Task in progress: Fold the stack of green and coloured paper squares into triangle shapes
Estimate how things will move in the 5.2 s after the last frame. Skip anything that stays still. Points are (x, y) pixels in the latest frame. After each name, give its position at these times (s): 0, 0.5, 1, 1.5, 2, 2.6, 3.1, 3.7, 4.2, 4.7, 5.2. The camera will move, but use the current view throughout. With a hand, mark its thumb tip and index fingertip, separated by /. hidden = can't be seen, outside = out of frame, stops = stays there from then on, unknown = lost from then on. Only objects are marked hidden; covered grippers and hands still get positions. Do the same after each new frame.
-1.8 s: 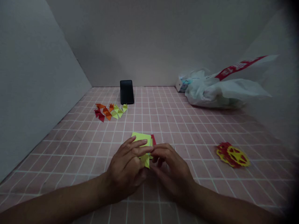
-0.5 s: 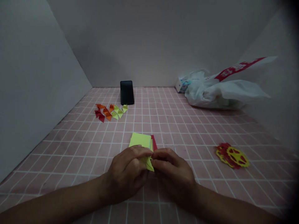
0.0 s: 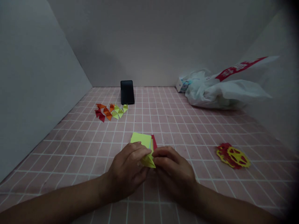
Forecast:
folded yellow-green paper: (149, 161) (150, 159) (148, 157) (149, 157) (149, 158) (149, 155) (150, 155) (148, 153) (148, 154) (148, 157) (151, 161)
left hand: (143, 162)/(152, 153) (144, 163)/(150, 162) (144, 158)/(149, 155) (148, 159)/(147, 163) (148, 159)/(146, 153) (145, 155)/(144, 158) (146, 157)/(146, 149) (148, 155)/(146, 155) (148, 157)/(148, 158) (147, 158)/(150, 160) (151, 163)/(153, 168)
right hand: (157, 164)/(150, 166) (159, 163)/(152, 165) (158, 163)/(151, 166) (155, 162)/(152, 166) (152, 157)/(155, 161) (155, 154)/(155, 159) (157, 153)/(156, 159) (154, 155)/(153, 157) (154, 160)/(153, 161) (153, 160)/(152, 162) (156, 156)/(157, 164)

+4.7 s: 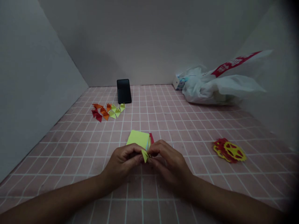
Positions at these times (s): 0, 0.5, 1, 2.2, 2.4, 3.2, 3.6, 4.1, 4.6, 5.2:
folded yellow-green paper: (145, 156) (148, 159) (147, 158) (148, 158) (147, 158) (147, 156) (146, 155) (146, 154) (147, 155) (146, 150)
left hand: (144, 156)/(147, 158) (148, 161)/(150, 166) (144, 159)/(148, 163) (143, 159)/(147, 161) (142, 159)/(147, 160) (142, 160)/(146, 164) (144, 163)/(145, 167) (143, 161)/(145, 164) (140, 155)/(144, 158) (137, 149)/(141, 149)
right hand: (150, 158)/(148, 160) (153, 154)/(154, 162) (147, 161)/(150, 163) (151, 159)/(149, 164) (150, 159)/(148, 165) (154, 161)/(152, 167) (151, 160)/(151, 165) (153, 160)/(153, 165) (153, 156)/(154, 160) (152, 146)/(154, 151)

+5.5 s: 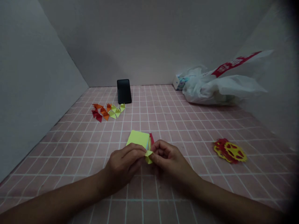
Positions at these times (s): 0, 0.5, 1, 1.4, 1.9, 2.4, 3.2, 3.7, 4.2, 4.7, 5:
folded yellow-green paper: (148, 156) (148, 157) (146, 160) (147, 161) (146, 165) (146, 166) (145, 174) (146, 163) (145, 166) (147, 160) (146, 160)
left hand: (140, 157)/(147, 158) (143, 150)/(142, 149) (145, 152)/(145, 152) (147, 154)/(146, 156) (147, 155)/(146, 162) (148, 157)/(147, 162) (147, 164)/(146, 168) (147, 156)/(145, 160) (144, 156)/(145, 161) (146, 155)/(147, 152) (147, 155)/(146, 154)
right hand: (147, 154)/(153, 154) (147, 156)/(154, 158) (146, 159)/(154, 165) (147, 152)/(152, 157) (146, 155)/(152, 160) (147, 158)/(151, 162) (148, 159)/(152, 167) (147, 153)/(152, 159) (144, 160)/(149, 161) (146, 155)/(153, 157) (145, 156)/(152, 158)

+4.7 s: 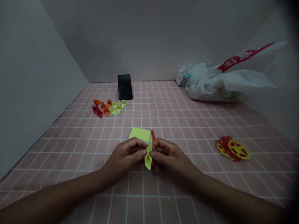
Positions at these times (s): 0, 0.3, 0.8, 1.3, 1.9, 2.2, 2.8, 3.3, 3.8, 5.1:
folded yellow-green paper: (148, 157) (148, 157) (147, 157) (148, 159) (146, 166) (147, 155) (146, 151) (146, 151) (146, 154) (147, 155)
left hand: (148, 152)/(149, 149) (148, 152)/(148, 151) (148, 153)/(148, 152) (149, 154)/(147, 155) (149, 157)/(147, 159) (143, 148)/(141, 151) (142, 150)/(141, 147) (151, 157)/(144, 147) (152, 159)/(146, 153) (151, 160)/(147, 156)
right hand: (148, 152)/(154, 154) (147, 153)/(154, 155) (147, 153)/(153, 155) (146, 154)/(152, 157) (145, 160)/(152, 163) (148, 148)/(152, 155) (145, 156)/(151, 159) (148, 155)/(149, 155) (147, 154)/(151, 155) (151, 152)/(157, 158)

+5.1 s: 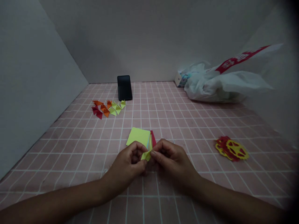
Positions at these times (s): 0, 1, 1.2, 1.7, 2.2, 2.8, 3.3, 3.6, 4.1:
folded yellow-green paper: (146, 156) (146, 159) (146, 159) (146, 159) (146, 160) (146, 162) (146, 164) stops
left hand: (151, 160)/(147, 156) (151, 154)/(147, 155) (147, 149)/(148, 157) (149, 152)/(147, 157) (148, 152)/(145, 158) (148, 154)/(148, 159) (148, 154)/(147, 162) (147, 154)/(146, 162) (148, 153)/(146, 159)

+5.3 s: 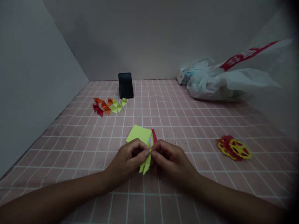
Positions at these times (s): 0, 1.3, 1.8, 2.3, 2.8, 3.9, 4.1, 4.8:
folded yellow-green paper: (146, 163) (145, 165) (146, 166) (145, 167) (145, 165) (146, 166) (147, 164) (147, 145)
left hand: (150, 152)/(147, 156) (151, 155)/(147, 159) (150, 156)/(147, 160) (151, 157)/(147, 160) (151, 155)/(147, 158) (151, 157)/(147, 161) (151, 152)/(149, 158) (147, 150)/(143, 141)
right hand: (150, 153)/(152, 159) (149, 152)/(151, 156) (151, 150)/(153, 157) (148, 152)/(153, 161) (150, 151)/(152, 152) (150, 148)/(154, 159) (150, 151)/(156, 160) (155, 144)/(157, 151)

